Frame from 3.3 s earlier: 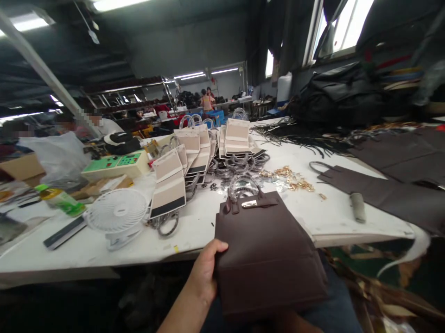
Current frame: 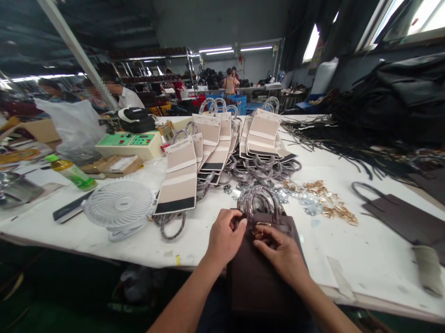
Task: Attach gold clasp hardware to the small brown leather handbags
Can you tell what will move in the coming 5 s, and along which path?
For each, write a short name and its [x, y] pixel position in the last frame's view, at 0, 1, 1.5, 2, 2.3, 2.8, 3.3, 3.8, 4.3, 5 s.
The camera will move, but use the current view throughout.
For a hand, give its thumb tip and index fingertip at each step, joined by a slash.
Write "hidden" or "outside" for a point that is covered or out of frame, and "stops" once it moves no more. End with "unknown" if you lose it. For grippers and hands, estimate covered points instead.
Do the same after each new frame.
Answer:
small brown leather handbag: [264, 262] [263, 262] [267, 263] [266, 265] [266, 264] [267, 263] [263, 255] [273, 255] [267, 264] [266, 269]
gold metal clasp: [258, 235] [259, 228] [252, 227] [252, 228] [253, 229] [250, 227] [238, 223] hidden hidden hidden
gold metal clasp: hidden hidden hidden hidden hidden hidden hidden [322, 203] [307, 207] [281, 215]
left hand: [244, 221]/[244, 219] [239, 225]/[241, 219] [241, 226]/[239, 222] [245, 230]/[245, 225] [244, 228]/[245, 224] [244, 225]/[246, 225] [245, 218]/[235, 212] [268, 230]/[276, 217] [273, 227]/[272, 226] [293, 216]/[296, 207]
right hand: [257, 240]/[256, 229] [264, 234]/[262, 228] [254, 232]/[253, 226] [251, 232]/[252, 229] [251, 233]/[250, 227] [248, 228]/[248, 225] [286, 216]/[284, 218] [324, 205]/[323, 208] [300, 230]/[291, 237] [288, 229]/[278, 225]

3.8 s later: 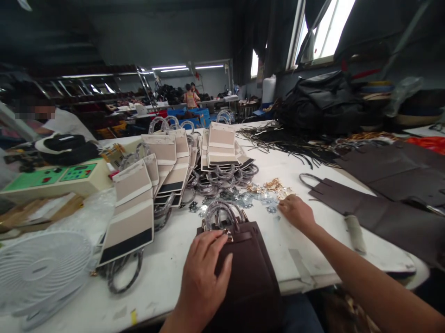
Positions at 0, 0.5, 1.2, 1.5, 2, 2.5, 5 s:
small brown leather handbag: [240, 274] [238, 284] [236, 290] [239, 287] [239, 286] [241, 285] [234, 271]
gold metal clasp: [280, 202] [268, 210] [245, 226] [248, 231] [247, 231] [247, 231] [254, 245]
left hand: [225, 252]/[228, 236] [234, 244]/[233, 243] [245, 230]/[249, 217] [238, 245]/[238, 226] [240, 245]/[237, 228] [240, 243]/[241, 231] unknown
right hand: [280, 205]/[280, 208] [257, 240]/[252, 249] [247, 242]/[240, 239] [251, 229]/[248, 231] [250, 235]/[247, 239] [250, 237]/[246, 238] [258, 196]/[257, 195]

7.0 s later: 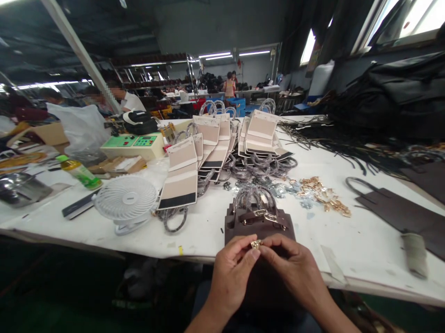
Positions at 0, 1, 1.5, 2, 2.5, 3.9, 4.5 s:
small brown leather handbag: [259, 248] [259, 248] [259, 248] [259, 255] [260, 261] [266, 257] [267, 257]
gold metal clasp: [255, 244] [266, 253] [265, 246] [253, 225] [250, 234] [273, 215] [267, 214]
left hand: [258, 249]/[258, 238] [266, 256]/[271, 248] [262, 252]/[266, 239] [243, 230]/[232, 211] [254, 233]/[246, 221] [251, 206]/[258, 208] [249, 206]/[255, 207]
right hand: [260, 247]/[261, 250] [270, 247]/[272, 258] [268, 253]/[262, 242] [257, 225]/[254, 226] [253, 236]/[247, 229] [277, 219]/[270, 214] [270, 217]/[266, 215]

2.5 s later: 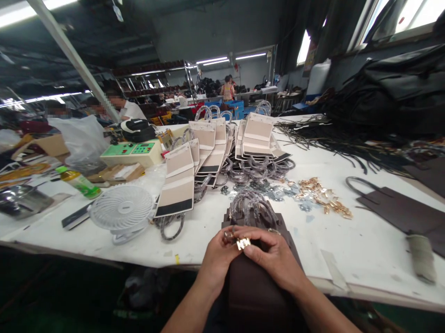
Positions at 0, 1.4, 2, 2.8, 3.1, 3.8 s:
small brown leather handbag: [259, 268] [265, 263] [266, 263] stops
gold metal clasp: [243, 243] [269, 221] [263, 219] [263, 222] stops
left hand: [248, 242]/[241, 228] [245, 212]/[254, 214] [244, 213]/[251, 213] [243, 214]/[252, 215] stops
right hand: [244, 246]/[239, 239] [273, 225]/[266, 220] [267, 223]/[262, 220] [267, 224]/[263, 225] [265, 225]/[263, 225] [263, 226]/[260, 223]

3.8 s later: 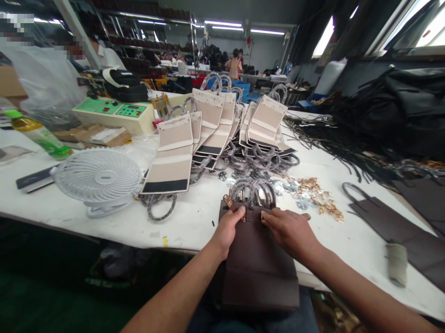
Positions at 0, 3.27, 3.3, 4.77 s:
small brown leather handbag: [259, 256] [251, 224] [253, 225] [253, 260]
gold metal clasp: hidden [285, 173] [285, 173] [255, 228]
left hand: [246, 207]/[254, 208] [238, 221]/[246, 219] [238, 221]/[246, 219] [254, 233]/[258, 221]
right hand: [265, 220]/[261, 217] [283, 173]/[283, 175] [284, 174]/[283, 176] [262, 232]/[257, 226]

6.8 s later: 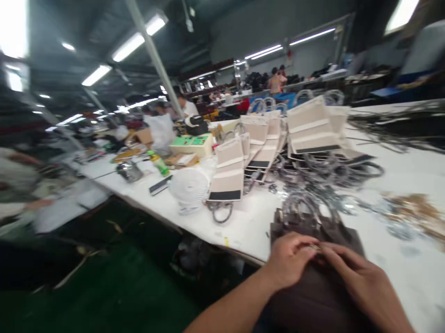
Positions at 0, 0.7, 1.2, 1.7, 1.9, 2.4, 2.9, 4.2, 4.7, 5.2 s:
small brown leather handbag: [316, 276] [316, 276] [312, 272] [315, 268] [314, 264] [317, 264] [317, 264] [316, 268] stops
gold metal clasp: [316, 248] [317, 245] [317, 242] [325, 241] [329, 236] [317, 229] [309, 227] [308, 230] [307, 233] [305, 232]

